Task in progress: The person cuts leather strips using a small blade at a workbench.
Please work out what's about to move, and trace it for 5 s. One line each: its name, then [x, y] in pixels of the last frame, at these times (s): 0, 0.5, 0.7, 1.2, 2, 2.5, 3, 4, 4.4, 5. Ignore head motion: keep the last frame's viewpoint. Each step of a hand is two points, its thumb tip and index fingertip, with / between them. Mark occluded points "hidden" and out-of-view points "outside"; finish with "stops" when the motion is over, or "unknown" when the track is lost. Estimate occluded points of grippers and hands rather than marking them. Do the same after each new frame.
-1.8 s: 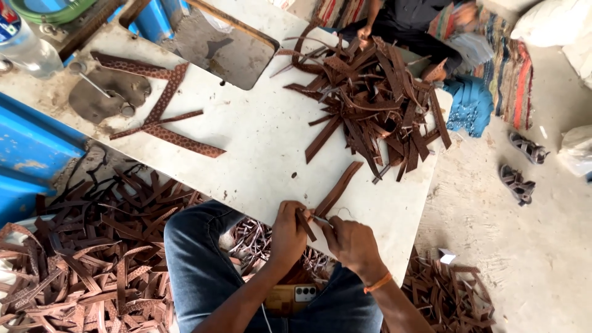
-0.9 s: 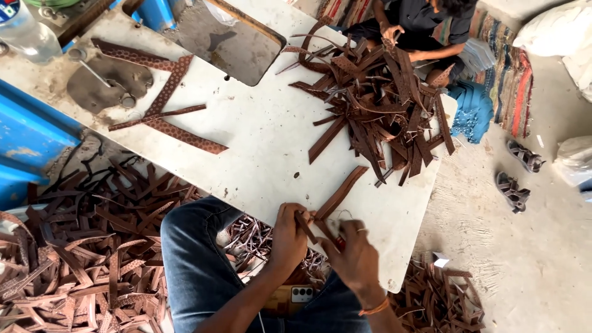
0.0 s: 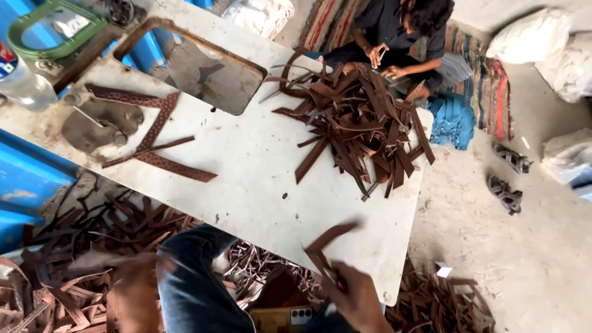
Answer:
small thread snips with blue blade: [337, 279] [366, 271] [376, 268] [371, 265] [380, 261] [352, 244] [341, 234] [339, 254] [327, 250] [325, 247]
brown V-shaped leather strap: hidden hidden hidden [334, 157] [311, 216] [315, 214] [312, 220] [318, 227] [319, 229] [316, 232]
left hand: [211, 292]/[216, 290] [284, 286]/[284, 282] [319, 205]/[324, 196] [324, 164]/[332, 156] [285, 225]/[308, 211] [313, 236]/[311, 231] [312, 239]/[305, 235] [311, 237]/[309, 237] [312, 238]/[310, 238] [313, 243]/[310, 240]
right hand: [316, 281]/[317, 272] [310, 263]/[309, 247] [354, 257]/[351, 255] [354, 255]/[350, 257] [365, 253]/[357, 256] [344, 244]/[348, 235] [343, 236]/[344, 227] [323, 251]/[336, 255] stops

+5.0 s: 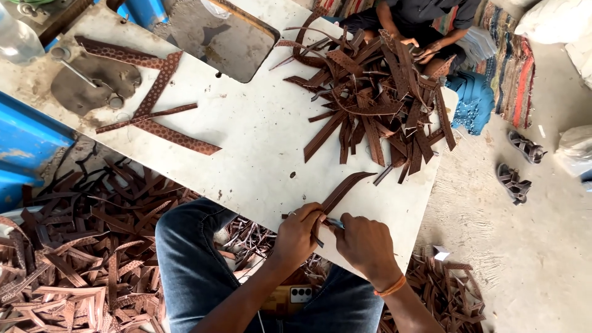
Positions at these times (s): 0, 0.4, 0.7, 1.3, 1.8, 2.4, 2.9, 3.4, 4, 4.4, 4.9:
left hand: [323, 218]/[319, 215] [318, 212]/[315, 211] [320, 214]/[317, 214] [317, 215]/[314, 212] [314, 218]/[314, 212] [311, 214]/[310, 212] [313, 217]/[312, 212] [310, 210]/[308, 212] [312, 214]/[310, 212] [306, 207]/[309, 210] [307, 206]/[308, 210]
right hand: [333, 227]/[348, 234] [335, 227]/[346, 232] [332, 225]/[347, 230] [330, 223]/[342, 230] [330, 223]/[347, 228] [328, 225]/[343, 232] [328, 224]/[341, 229] [326, 224]/[340, 231] [326, 223]/[341, 229] [327, 224]/[340, 231] [325, 226]/[336, 230]

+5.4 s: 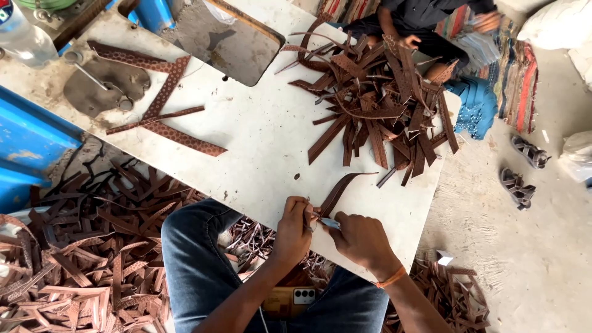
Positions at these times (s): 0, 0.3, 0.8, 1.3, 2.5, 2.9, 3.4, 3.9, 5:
small thread snips with blue blade: [328, 223] [328, 220] [330, 219] [328, 219] [327, 225] [316, 222] [318, 220] [346, 242] [393, 246]
brown V-shaped leather strap: [327, 207] [327, 205] [328, 205] [327, 206] [313, 205] [314, 207] [311, 207] [325, 215] hidden
left hand: [310, 206]/[312, 211] [311, 208]/[310, 211] [312, 209]/[311, 211] [312, 209]/[311, 212] [292, 213]/[291, 209] [292, 217]/[291, 212] [284, 208]/[289, 210] [231, 239]/[236, 240] [401, 181]/[386, 187]
right hand: [326, 224]/[339, 231] [327, 222]/[342, 231] [327, 222]/[341, 230] [325, 222]/[340, 230] [318, 228]/[332, 216] [313, 224]/[327, 229] [316, 224]/[326, 226] [329, 245]/[326, 232] [382, 234]/[372, 236]

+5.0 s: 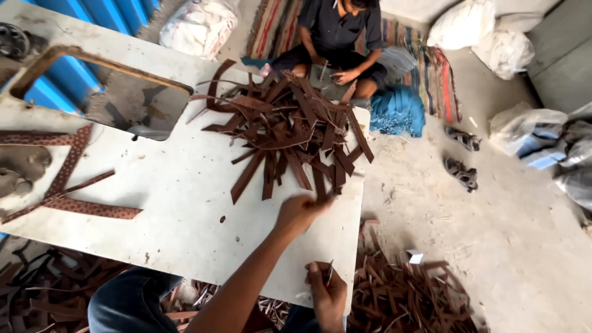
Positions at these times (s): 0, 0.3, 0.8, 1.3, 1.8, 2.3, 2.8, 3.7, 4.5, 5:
small thread snips with blue blade: [329, 274] [333, 269] [337, 275] [276, 265] [265, 260] [281, 270] [266, 268] [255, 267] [253, 269] [250, 267]
brown V-shaped leather strap: [320, 191] [254, 232] [249, 254] [236, 252] [243, 246] [244, 252] [245, 252] [242, 255] stops
left hand: [325, 205]/[313, 213] [251, 249]/[256, 238] [244, 255]/[246, 246] [243, 264]/[235, 244] [241, 270]/[240, 258] [240, 261]/[236, 260] [240, 259]/[234, 257] [236, 261]/[229, 259] [232, 263]/[226, 259] [226, 255]/[223, 256]
right hand: [315, 264]/[308, 268] [321, 263]/[314, 268] [329, 266]/[325, 262] [271, 269]/[278, 258] [247, 269]/[249, 279] [263, 265]/[270, 270] [256, 268]/[271, 272] [249, 269]/[263, 268] [245, 273]/[265, 274] [243, 271]/[265, 277]

